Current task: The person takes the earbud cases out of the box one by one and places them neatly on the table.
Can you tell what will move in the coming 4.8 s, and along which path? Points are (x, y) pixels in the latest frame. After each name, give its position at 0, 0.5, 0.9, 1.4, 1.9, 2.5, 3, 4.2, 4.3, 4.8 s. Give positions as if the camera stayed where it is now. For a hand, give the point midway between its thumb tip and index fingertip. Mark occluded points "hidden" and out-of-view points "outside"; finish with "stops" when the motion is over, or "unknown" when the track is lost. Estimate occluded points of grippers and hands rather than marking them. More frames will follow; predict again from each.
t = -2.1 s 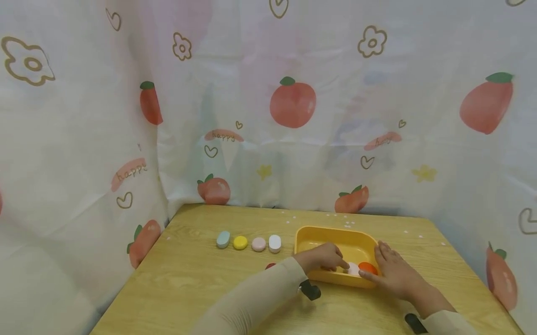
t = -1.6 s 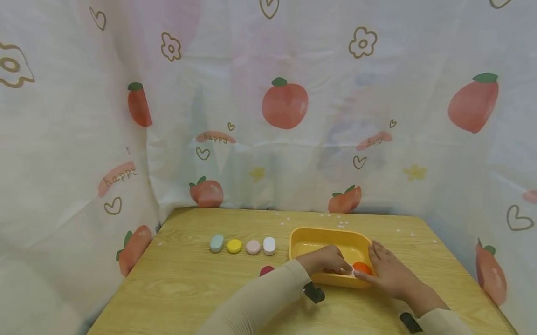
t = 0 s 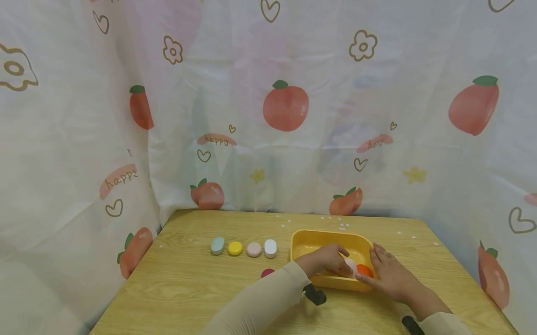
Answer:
pale pink oval earbud case: (350, 268) (349, 264) (345, 261) (341, 257) (335, 254) (325, 251) (318, 249) (296, 248) (294, 248) (279, 249)
left hand: (360, 265) (358, 258) (353, 255) (351, 251) (345, 248) (336, 245) (329, 244) (307, 244) (305, 244) (290, 245)

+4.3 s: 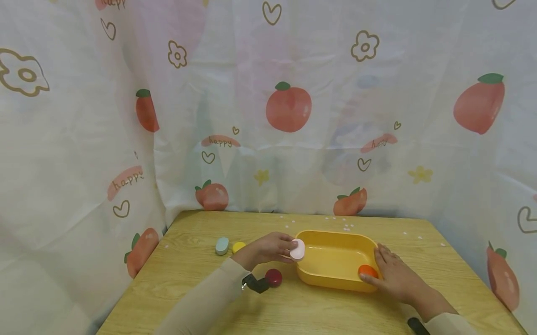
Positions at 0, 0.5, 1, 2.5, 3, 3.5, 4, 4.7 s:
pale pink oval earbud case: (297, 248) (283, 249) (274, 250) (254, 265) (254, 270) stops
left hand: (309, 244) (294, 245) (284, 245) (266, 257) (266, 263) stops

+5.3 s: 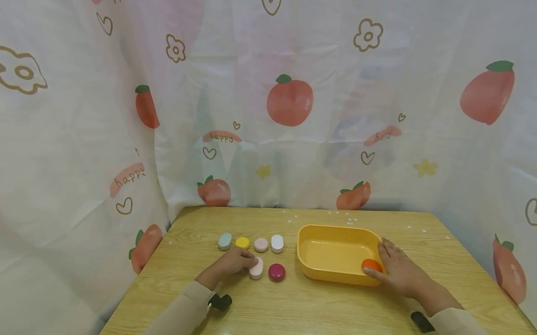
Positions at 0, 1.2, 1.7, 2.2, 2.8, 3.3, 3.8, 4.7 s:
left hand: (268, 260) (275, 241) (291, 240) (308, 237) (324, 240) (332, 242) (341, 247) (357, 255)

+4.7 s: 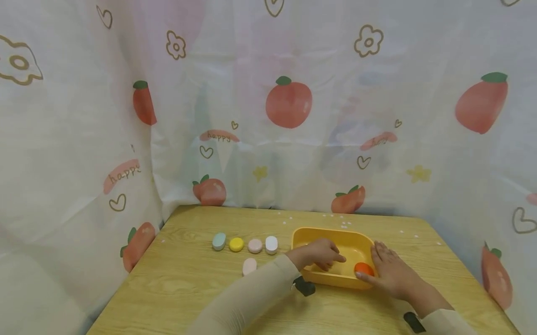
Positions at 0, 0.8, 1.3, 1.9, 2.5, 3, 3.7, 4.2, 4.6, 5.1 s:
orange round earbud case: (364, 270) (364, 270) (364, 270) (366, 271) (365, 270) (364, 270) (349, 256) (333, 244) (327, 240) (317, 237)
left hand: (351, 258) (364, 270) (369, 271) (374, 273) unknown

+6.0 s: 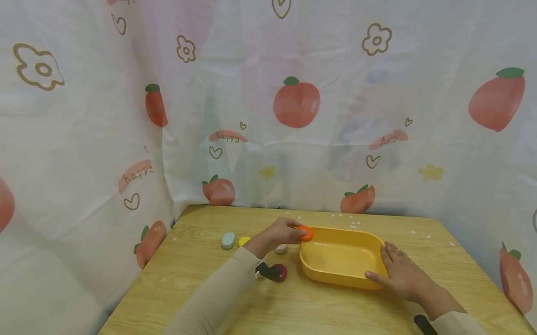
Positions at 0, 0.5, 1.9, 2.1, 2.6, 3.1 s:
orange round earbud case: (305, 234) (290, 237) (249, 250) (246, 253) (241, 257) hidden
left hand: (315, 230) (300, 233) (259, 246) (256, 249) (251, 254) unknown

